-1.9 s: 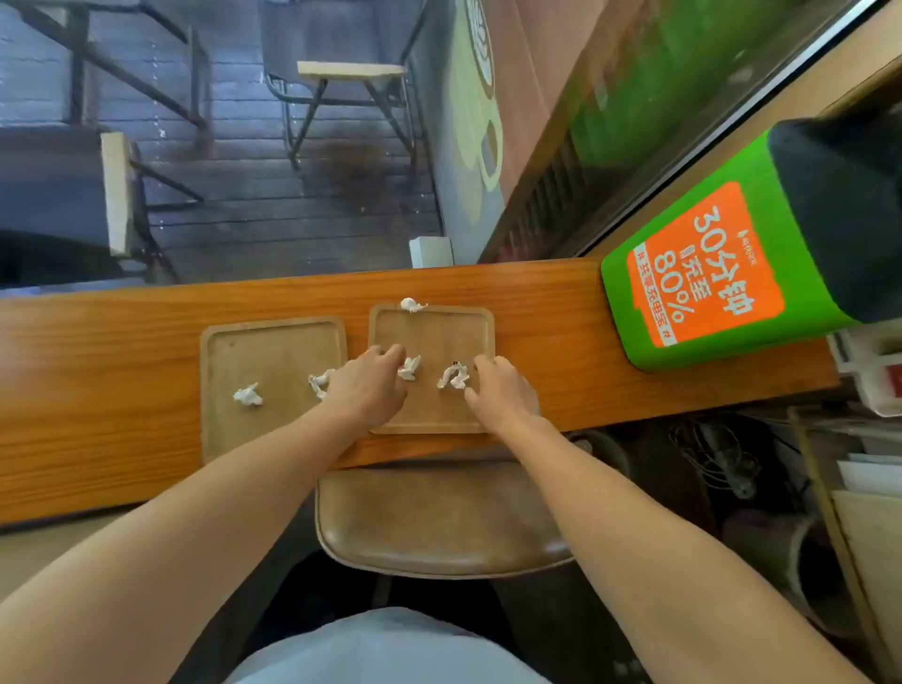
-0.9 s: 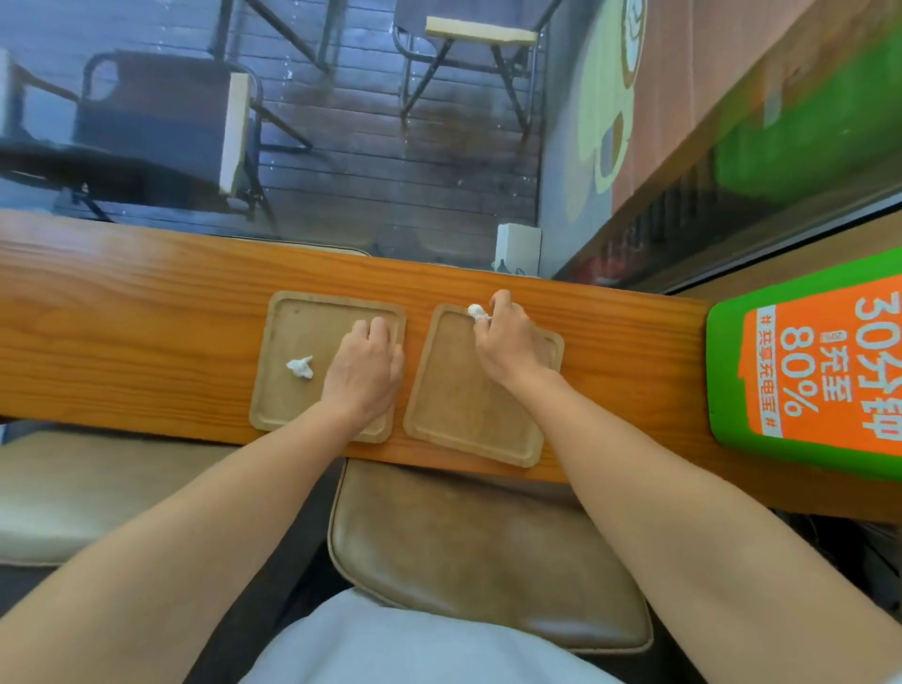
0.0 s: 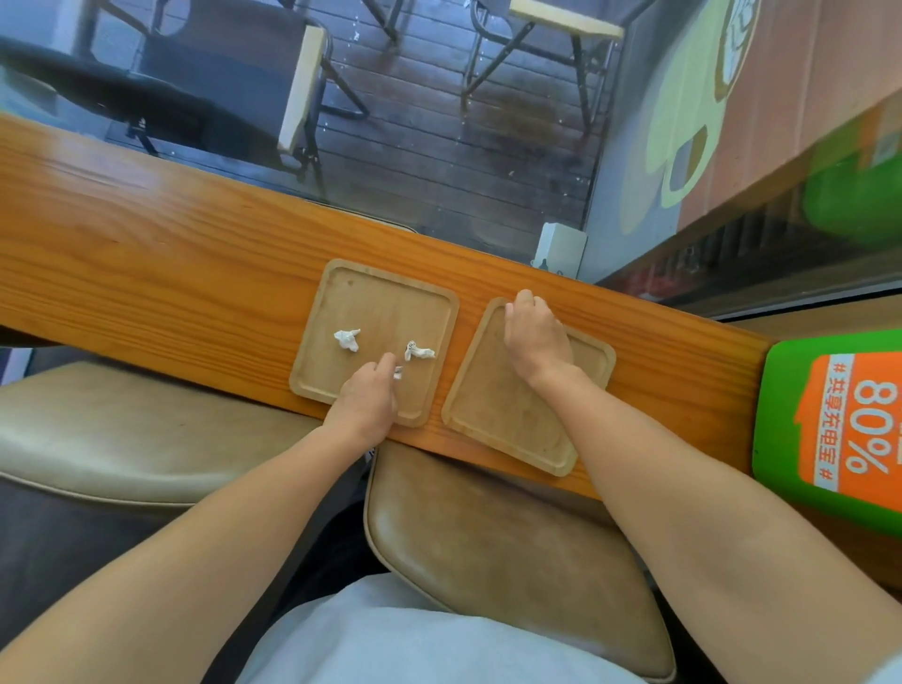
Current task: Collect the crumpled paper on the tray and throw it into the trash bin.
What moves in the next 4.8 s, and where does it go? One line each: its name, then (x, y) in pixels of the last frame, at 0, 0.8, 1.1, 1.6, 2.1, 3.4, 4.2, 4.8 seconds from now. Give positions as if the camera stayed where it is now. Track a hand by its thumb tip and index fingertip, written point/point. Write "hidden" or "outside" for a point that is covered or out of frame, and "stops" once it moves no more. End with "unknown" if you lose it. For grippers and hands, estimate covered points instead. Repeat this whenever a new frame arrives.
left hand: (380, 385)/(394, 378) (353, 332)/(331, 321) (350, 340)/(341, 341) (332, 353)/(351, 355) (547, 517)/(513, 515) outside (705, 654)/(685, 644) (674, 589)/(674, 574)
right hand: (513, 301)/(511, 318) (396, 350)/(420, 333) (402, 354)/(414, 341) (423, 392)/(418, 405) (565, 586)/(574, 652) outside outside (676, 609)/(682, 600)

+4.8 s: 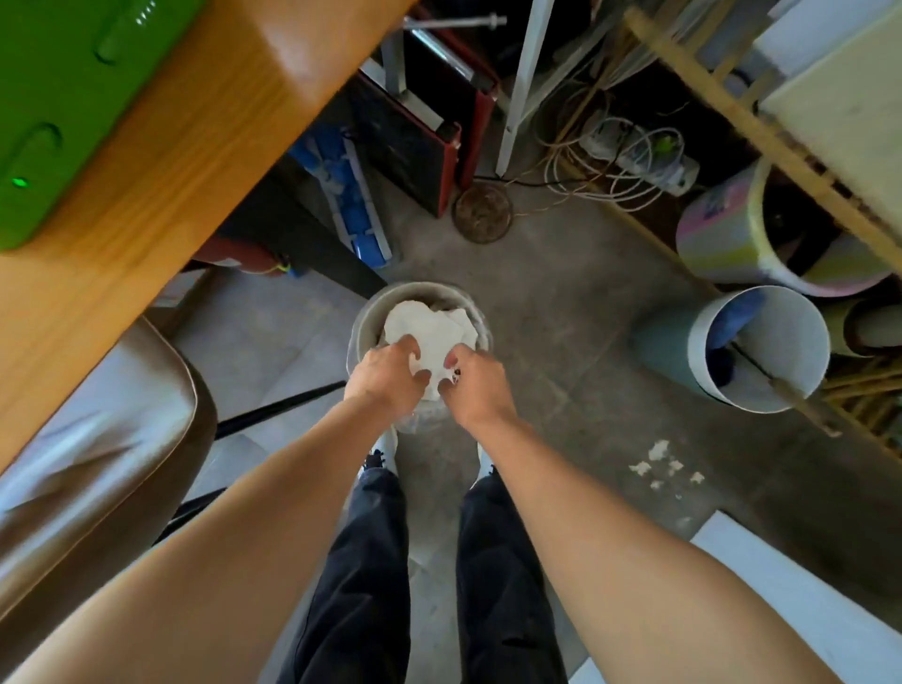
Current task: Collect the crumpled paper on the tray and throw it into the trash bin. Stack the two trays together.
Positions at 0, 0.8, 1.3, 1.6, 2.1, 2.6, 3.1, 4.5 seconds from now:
left hand: (424, 367)/(417, 351) (363, 400)/(358, 381) outside unknown
right hand: (445, 381)/(448, 362) (458, 388)/(472, 373) outside outside unknown

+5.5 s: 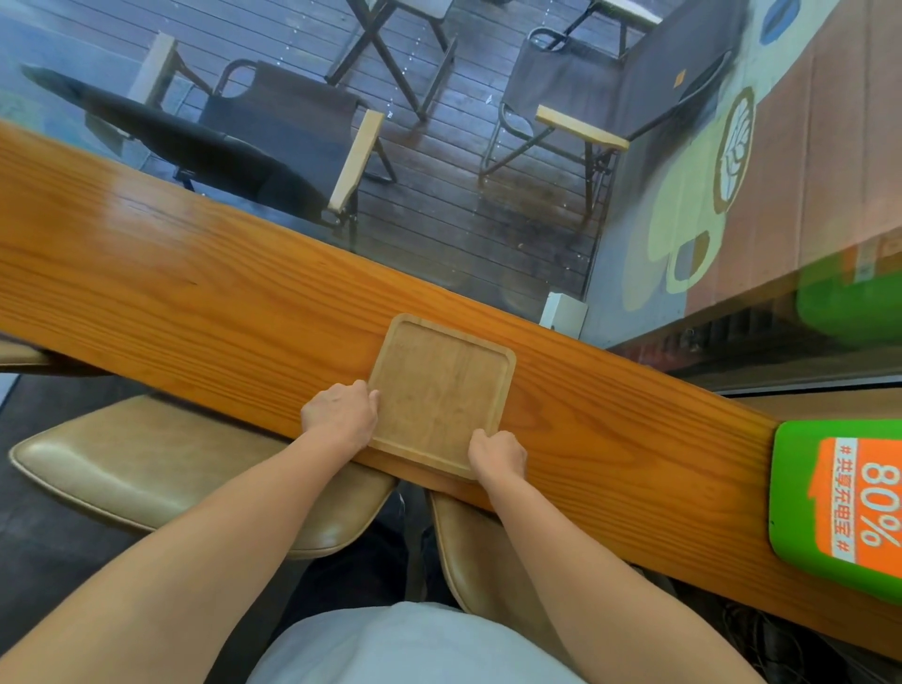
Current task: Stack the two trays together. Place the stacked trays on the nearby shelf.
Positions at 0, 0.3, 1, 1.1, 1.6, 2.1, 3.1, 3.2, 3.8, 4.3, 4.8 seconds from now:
square wooden tray: (440, 395) (439, 394) (490, 423) (504, 418) (627, 412) outside outside outside outside outside outside
square wooden tray: hidden hidden (483, 505) (497, 505) (597, 515) outside hidden hidden hidden outside outside
left hand: (372, 385)/(357, 402) (376, 384)/(365, 392) (420, 393)/(414, 414) (436, 388)/(429, 407) (571, 359)/(544, 366) (855, 605)/(794, 580) outside outside outside outside outside
right hand: (486, 433)/(489, 447) (492, 426)/(496, 427) (568, 442)/(553, 454) (582, 444)/(562, 452) (722, 471)/(677, 462) outside outside outside outside outside outside

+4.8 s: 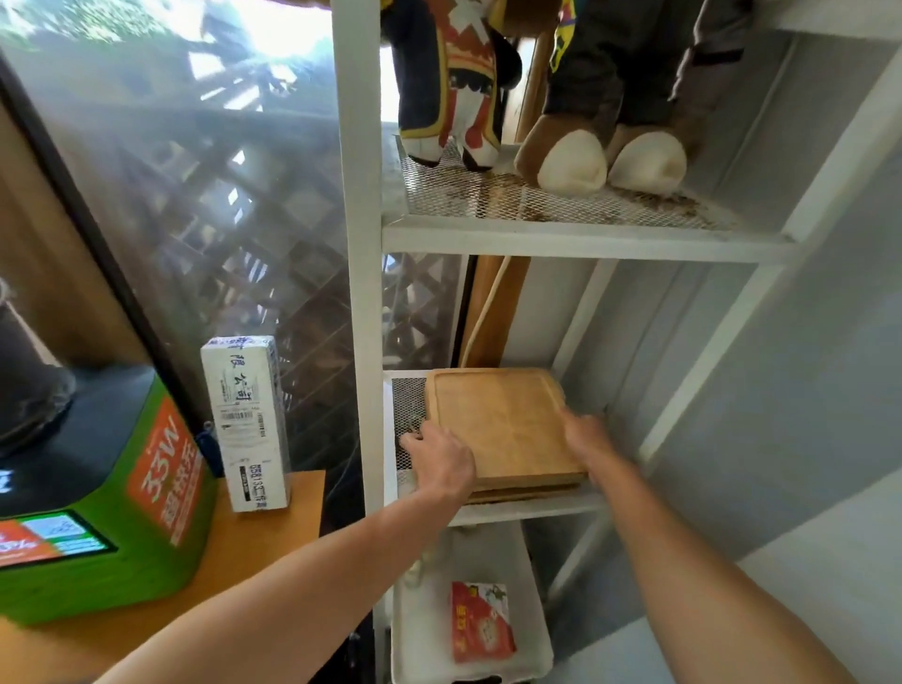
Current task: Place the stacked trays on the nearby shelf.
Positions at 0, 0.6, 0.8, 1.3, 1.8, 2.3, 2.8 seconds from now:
square wooden tray: (503, 426) (504, 433) (503, 433) (468, 425) (477, 428) (485, 432) (484, 432)
left hand: (444, 435)/(441, 439) (454, 440)/(443, 449) (463, 439)/(443, 445) (420, 433)/(402, 435) (434, 431)/(415, 435) (437, 437)/(421, 435) (444, 438)/(416, 434)
right hand: (559, 404)/(557, 424) (564, 416)/(565, 427) (548, 425)/(564, 424) (518, 420)/(522, 433) (529, 424)/(533, 435) (536, 431)/(537, 442) (530, 432)/(544, 442)

